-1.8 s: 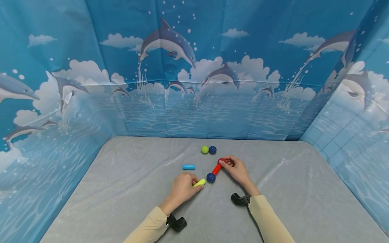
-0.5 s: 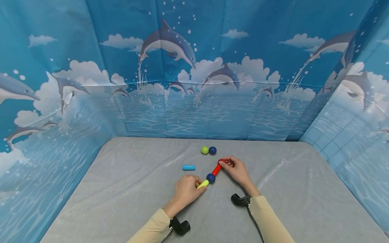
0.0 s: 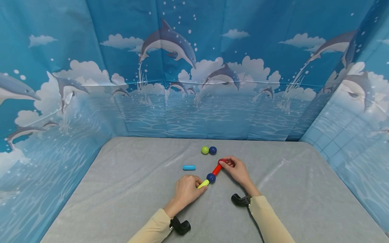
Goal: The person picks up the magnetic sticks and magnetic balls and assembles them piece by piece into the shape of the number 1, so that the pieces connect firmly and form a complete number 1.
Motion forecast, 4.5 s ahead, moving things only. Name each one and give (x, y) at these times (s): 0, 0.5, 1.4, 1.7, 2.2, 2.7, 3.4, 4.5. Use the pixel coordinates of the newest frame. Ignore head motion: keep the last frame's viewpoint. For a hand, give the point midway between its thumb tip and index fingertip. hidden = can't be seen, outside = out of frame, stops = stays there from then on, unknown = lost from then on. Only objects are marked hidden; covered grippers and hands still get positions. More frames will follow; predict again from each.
yellow-green magnetic stick: (204, 184) (204, 184) (205, 183) (207, 183) (209, 182) (211, 181) (215, 178) (218, 177)
red magnetic stick: (217, 169) (217, 169) (217, 169) (218, 168) (220, 167) (220, 166) (222, 163) (225, 162)
dark blue magnetic ball: (211, 178) (211, 178) (211, 178) (213, 177) (215, 176) (216, 174) (218, 172) (222, 169)
red magnetic ball: (222, 162) (223, 162) (223, 161) (223, 160) (224, 159) (224, 158) (225, 157) (227, 155)
left hand: (211, 186) (211, 186) (212, 185) (214, 185) (216, 184) (218, 183) (221, 181) (224, 179)

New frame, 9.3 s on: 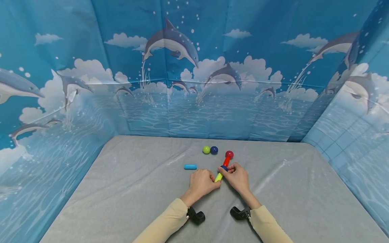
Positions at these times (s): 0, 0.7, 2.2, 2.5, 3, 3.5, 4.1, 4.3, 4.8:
left hand: (223, 183) (223, 183) (209, 162) (212, 151) stops

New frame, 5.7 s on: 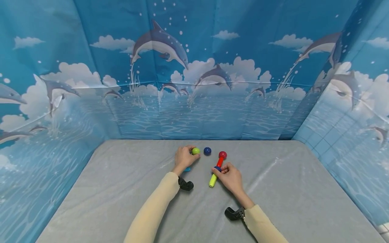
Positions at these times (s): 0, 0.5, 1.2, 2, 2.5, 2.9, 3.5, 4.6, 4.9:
lime green magnetic ball: (196, 151) (196, 155) (200, 166) (202, 179) (202, 182) (203, 185) (205, 188) stops
left hand: (204, 151) (204, 155) (207, 166) (210, 179) (210, 183) (211, 185) (213, 188) stops

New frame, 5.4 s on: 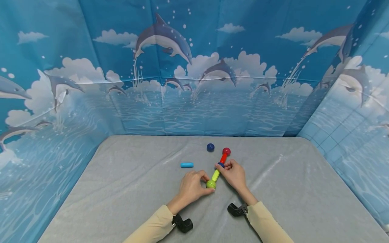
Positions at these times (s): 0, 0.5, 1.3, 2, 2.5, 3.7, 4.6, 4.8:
left hand: (217, 186) (217, 185) (217, 185) (217, 185) (215, 183) (195, 164) stops

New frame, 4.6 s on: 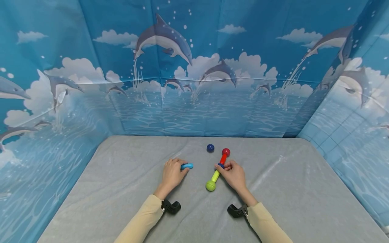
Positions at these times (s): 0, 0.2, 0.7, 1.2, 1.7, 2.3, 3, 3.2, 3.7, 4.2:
light blue magnetic stick: (187, 166) (187, 167) (188, 172) (190, 178) (194, 186) (199, 192) (202, 193) stops
left hand: (195, 166) (194, 166) (194, 171) (197, 179) (201, 186) (205, 192) (208, 195) stops

